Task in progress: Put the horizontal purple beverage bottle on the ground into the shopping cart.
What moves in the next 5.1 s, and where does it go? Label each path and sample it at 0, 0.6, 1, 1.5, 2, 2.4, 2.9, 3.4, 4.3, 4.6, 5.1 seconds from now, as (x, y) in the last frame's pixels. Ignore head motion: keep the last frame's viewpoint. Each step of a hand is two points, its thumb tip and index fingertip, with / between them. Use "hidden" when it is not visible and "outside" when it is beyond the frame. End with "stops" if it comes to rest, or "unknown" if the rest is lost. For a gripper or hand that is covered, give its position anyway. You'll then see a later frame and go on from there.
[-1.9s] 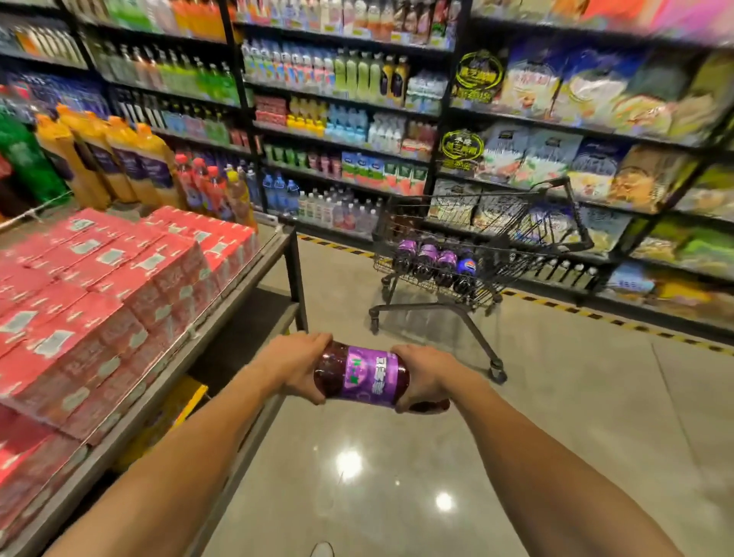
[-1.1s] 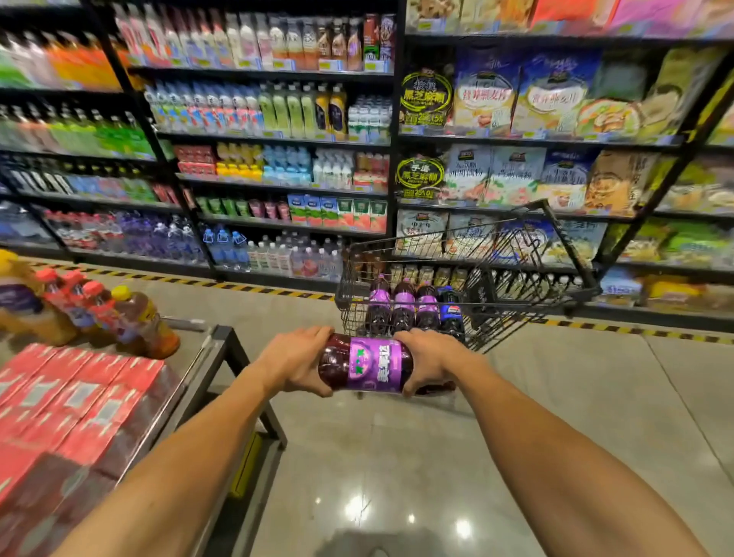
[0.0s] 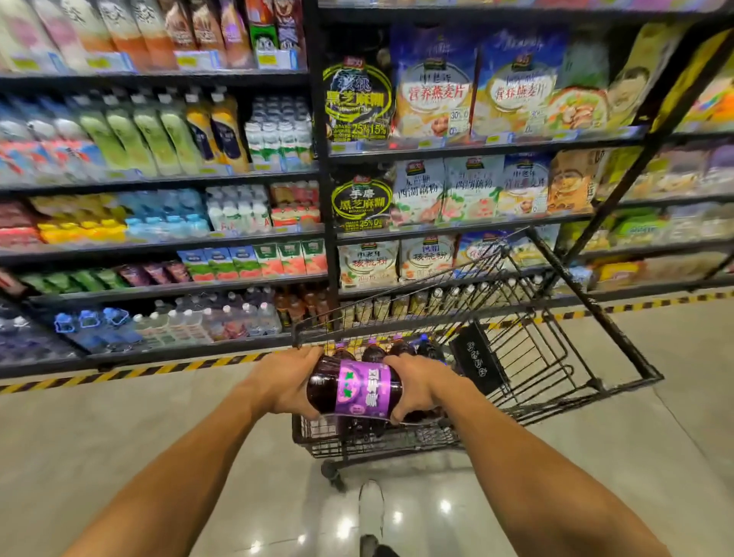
purple-label soda bottle: (359, 388) (367, 336) (345, 366) (322, 381) (321, 381) (322, 389) (322, 389) (322, 389) hidden hidden hidden
left hand: (323, 417)/(324, 359) (340, 338)/(354, 306) (324, 350)/(362, 338) (310, 358)/(344, 358) (316, 355)/(338, 357) (334, 337)/(351, 329) (320, 306)/(317, 284) (208, 376)/(185, 347) unknown
right hand: (391, 421)/(386, 368) (377, 366)/(396, 332) (332, 391)/(371, 383) (307, 397)/(341, 399) (317, 408)/(340, 402) (357, 373)/(374, 358) (381, 314)/(378, 295) (277, 331)/(254, 301) outside unknown

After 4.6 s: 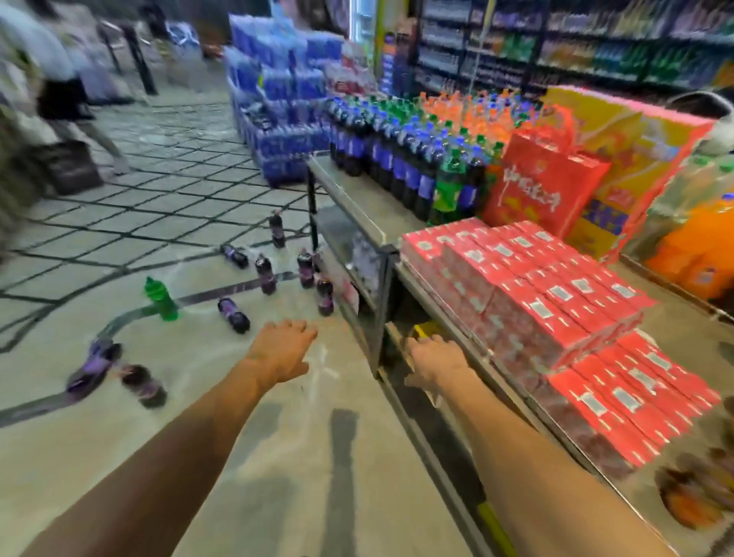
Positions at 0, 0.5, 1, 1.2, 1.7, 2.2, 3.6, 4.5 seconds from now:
left hand: (308, 363)/(313, 333) (210, 315)/(215, 287) (212, 269)/(213, 251) (206, 252)/(202, 237) (167, 219)/(165, 209) (162, 190)/(160, 183) (207, 283)/(213, 281) (217, 298)/(231, 293)
right hand: (405, 376)/(409, 345) (297, 311)/(303, 286) (279, 253)/(281, 239) (263, 239)/(266, 225) (223, 210)/(227, 203) (214, 190)/(221, 184) (222, 290)/(236, 290) (227, 307)/(240, 302)

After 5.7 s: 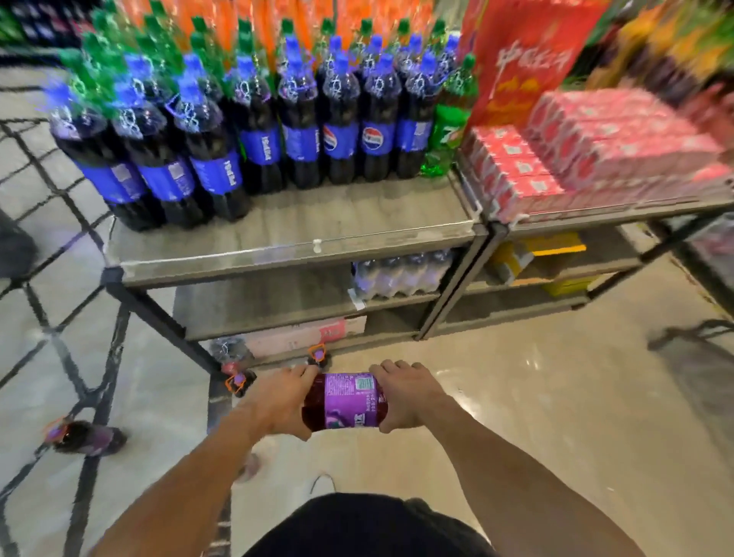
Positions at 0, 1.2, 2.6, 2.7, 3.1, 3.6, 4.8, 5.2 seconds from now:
purple-label soda bottle: (347, 401) (727, 283) outside outside outside outside outside outside
left hand: (312, 435)/(316, 375) (685, 275)/(724, 248) outside outside outside outside outside outside
right hand: (377, 425)/(372, 369) (724, 321)/outside outside outside outside outside outside outside

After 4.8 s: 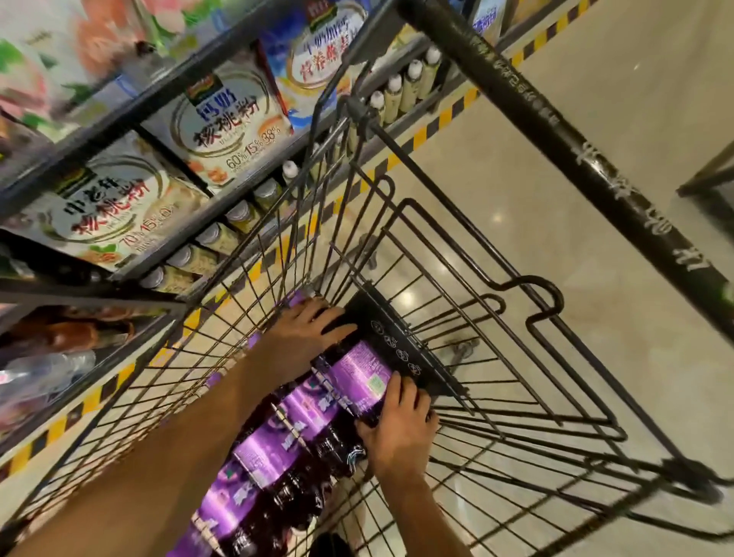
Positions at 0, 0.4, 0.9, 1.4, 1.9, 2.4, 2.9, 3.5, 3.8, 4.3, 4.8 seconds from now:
left hand: (295, 355)/(346, 325) (280, 411)/(296, 377) outside/(154, 546) outside unknown
right hand: (358, 413)/(402, 365) (333, 428)/(354, 364) (316, 484)/(282, 424) outside unknown

